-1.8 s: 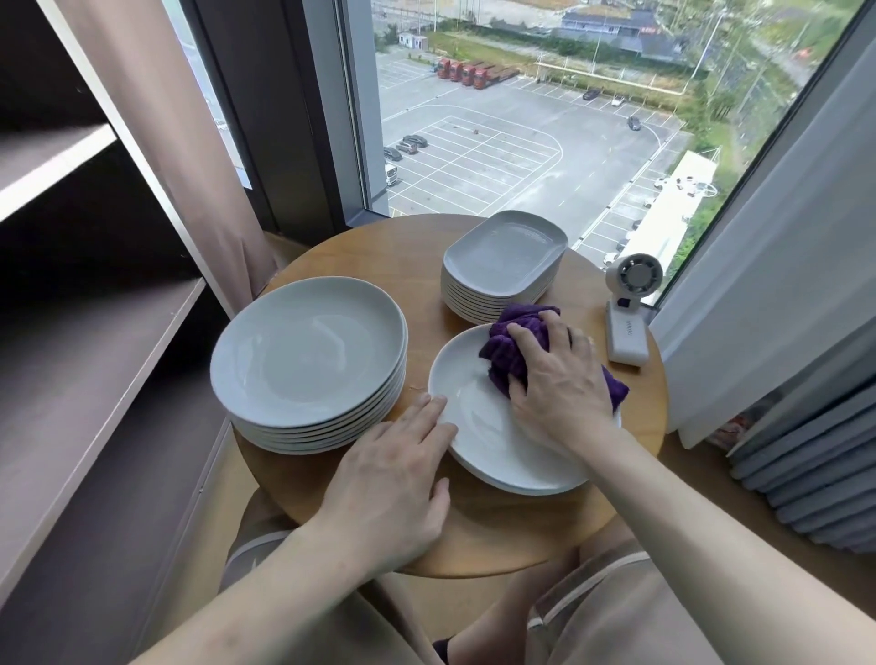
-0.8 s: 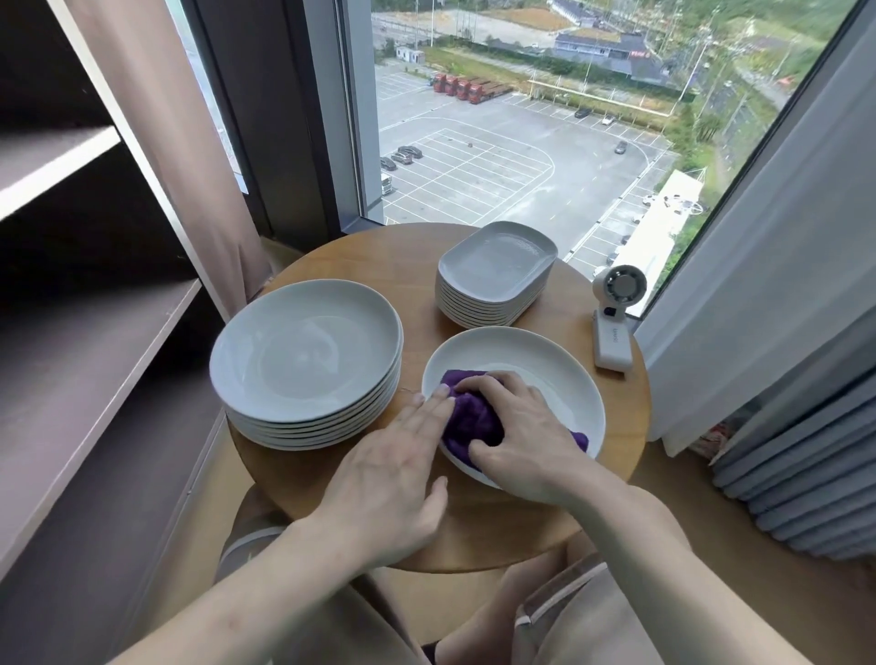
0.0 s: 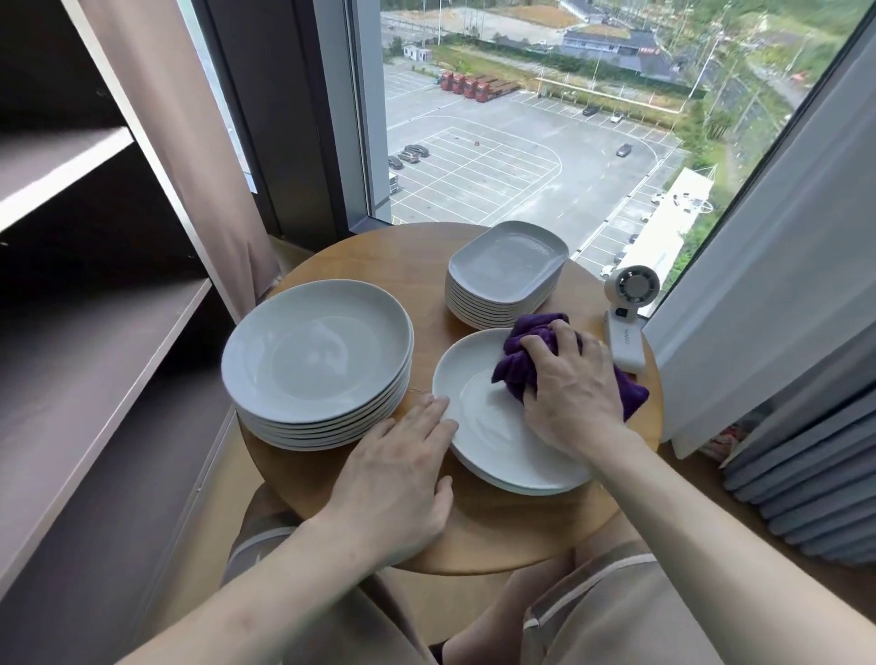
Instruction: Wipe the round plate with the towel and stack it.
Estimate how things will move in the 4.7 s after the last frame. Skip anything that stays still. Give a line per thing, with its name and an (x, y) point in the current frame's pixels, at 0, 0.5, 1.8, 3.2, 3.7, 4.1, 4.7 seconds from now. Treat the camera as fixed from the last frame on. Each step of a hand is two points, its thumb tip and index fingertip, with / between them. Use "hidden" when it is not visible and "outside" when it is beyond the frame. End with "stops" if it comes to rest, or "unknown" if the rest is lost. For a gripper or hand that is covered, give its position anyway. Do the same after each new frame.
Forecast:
purple towel: (531, 355) (539, 418) (502, 354) (498, 364) (532, 408) (495, 415) (540, 432)
left hand: (454, 473)/(461, 410) (458, 474)/(464, 408) (453, 466)/(456, 392) (453, 468)/(455, 394) (477, 459)/(454, 398) (473, 463)/(467, 430) (469, 462)/(467, 453)
right hand: (519, 383)/(528, 346) (544, 450)/(527, 392) (486, 380)/(509, 332) (485, 390)/(500, 343) (518, 437)/(536, 385) (481, 447)/(499, 395) (519, 471)/(538, 402)

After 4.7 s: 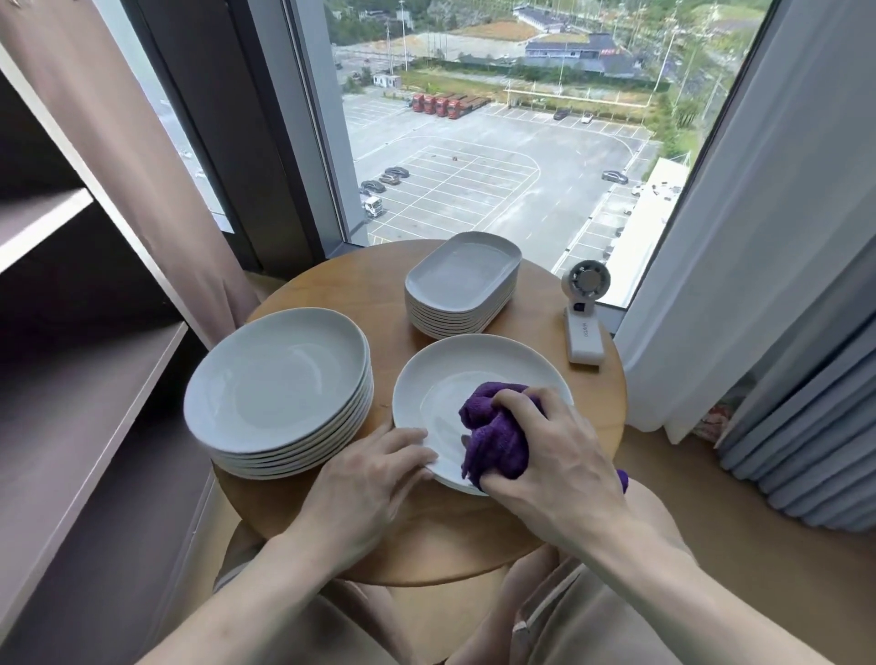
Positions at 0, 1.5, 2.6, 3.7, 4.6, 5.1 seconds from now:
purple towel: (495, 433) (564, 393) (575, 388) (390, 414) (471, 352) (436, 395)
round white plate: (483, 411) (460, 401) (451, 374) (420, 377) (437, 396) (435, 399)
left hand: (431, 470)/(432, 462) (422, 443)/(409, 440) (390, 401)/(413, 395) (379, 411)/(407, 419) (371, 406)/(403, 403) (370, 405)/(404, 396)
right hand: (478, 474)/(493, 404) (545, 403)/(561, 351) (561, 381)/(571, 349) (376, 459)/(373, 387) (452, 361)/(464, 311) (415, 424)/(430, 359)

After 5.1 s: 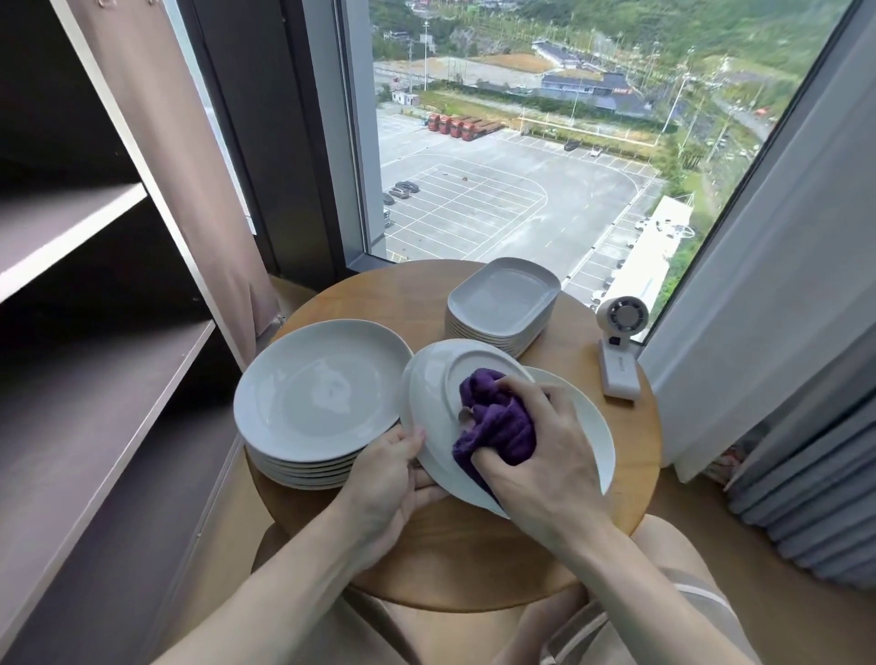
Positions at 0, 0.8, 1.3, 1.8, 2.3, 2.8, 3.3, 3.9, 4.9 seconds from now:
purple towel: (495, 421) (503, 360) (537, 399) (449, 410) (494, 343) (539, 412) (473, 398) (552, 416) (575, 454)
round white plate: (479, 422) (487, 423) (481, 423) (473, 417) (485, 423) (479, 422) (480, 422) (485, 423) (480, 392)
left hand: (420, 423)/(452, 417) (422, 424)/(449, 420) (421, 421)/(449, 415) (431, 426)/(463, 417) (421, 422)/(451, 424) (421, 425)/(446, 420) (421, 417)/(452, 409) (459, 446)/(456, 421) (465, 452)/(459, 416)
right hand: (475, 448)/(488, 384) (490, 345)/(504, 333) (508, 409)/(555, 360) (432, 448)/(452, 366) (477, 340)/(497, 324) (515, 422)/(542, 374) (452, 420)/(468, 358) (537, 432)/(551, 377) (562, 472)/(568, 413)

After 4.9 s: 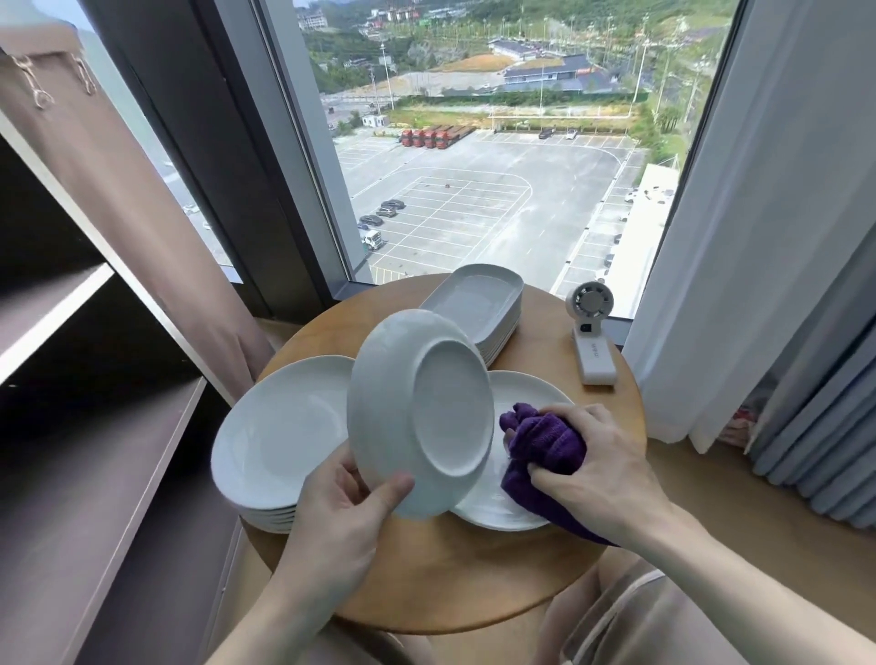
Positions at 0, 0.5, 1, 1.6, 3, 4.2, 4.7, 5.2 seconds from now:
purple towel: (543, 452) (542, 449) (540, 451) (538, 454) (528, 459) (515, 396) (514, 448) (453, 451)
round white plate: (420, 413) (422, 335) (325, 342) (302, 396) (291, 426) stops
left hand: (421, 473)/(412, 438) (379, 447)/(378, 440) (299, 427)/(309, 407) (278, 463)/(298, 447) (459, 488)/(440, 406) (481, 520)/(401, 401) (488, 518)/(422, 400) (484, 517)/(420, 400)
right hand: (531, 473)/(533, 412) (527, 469)/(533, 410) (525, 471)/(532, 413) (526, 473)/(530, 413) (514, 484)/(523, 421) (485, 429)/(500, 403) (489, 469)/(498, 442) (431, 444)/(435, 427)

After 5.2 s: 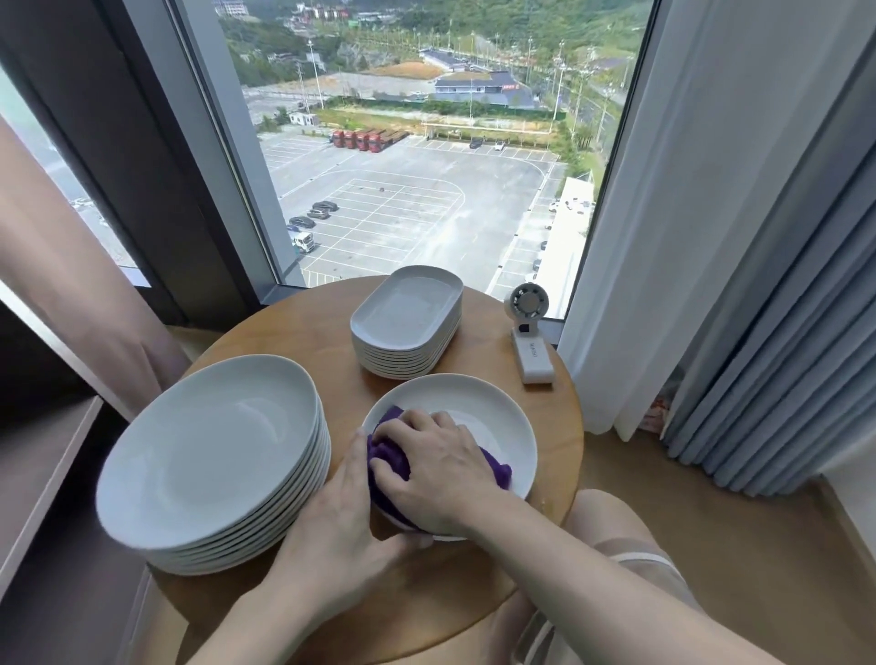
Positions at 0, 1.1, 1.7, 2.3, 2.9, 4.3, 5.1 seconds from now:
purple towel: (397, 463) (468, 440) (405, 468) (449, 417) (459, 465) (462, 454) (454, 483)
left hand: (432, 533)/(359, 412) (430, 528)/(345, 417) (432, 541)/(371, 417) (433, 531)/(360, 417) (431, 530)/(361, 423) (428, 540)/(378, 445) (423, 545)/(398, 494)
right hand: (373, 458)/(376, 439) (444, 455)/(446, 416) (385, 481)/(383, 452) (408, 426)/(409, 396) (441, 484)/(443, 430) (452, 490)/(458, 423) (442, 520)/(439, 448)

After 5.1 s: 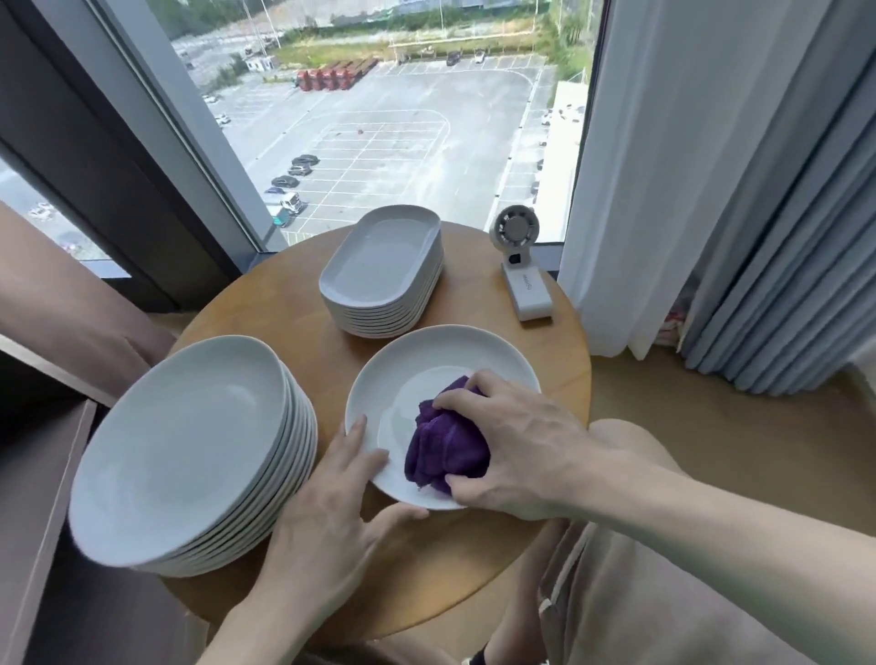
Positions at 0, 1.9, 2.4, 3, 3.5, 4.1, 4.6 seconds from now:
purple towel: (448, 443) (494, 357) (521, 327) (528, 340) (519, 343) (509, 339) (438, 412)
round white plate: (442, 415) hidden hidden (360, 351) (370, 363) (434, 426) (429, 422)
right hand: (438, 485)/(428, 407) (469, 368)/(481, 310) (508, 308)/(520, 274) (532, 295)/(523, 296) (504, 310)/(506, 308) (490, 331)/(499, 293) (428, 457)/(419, 366)

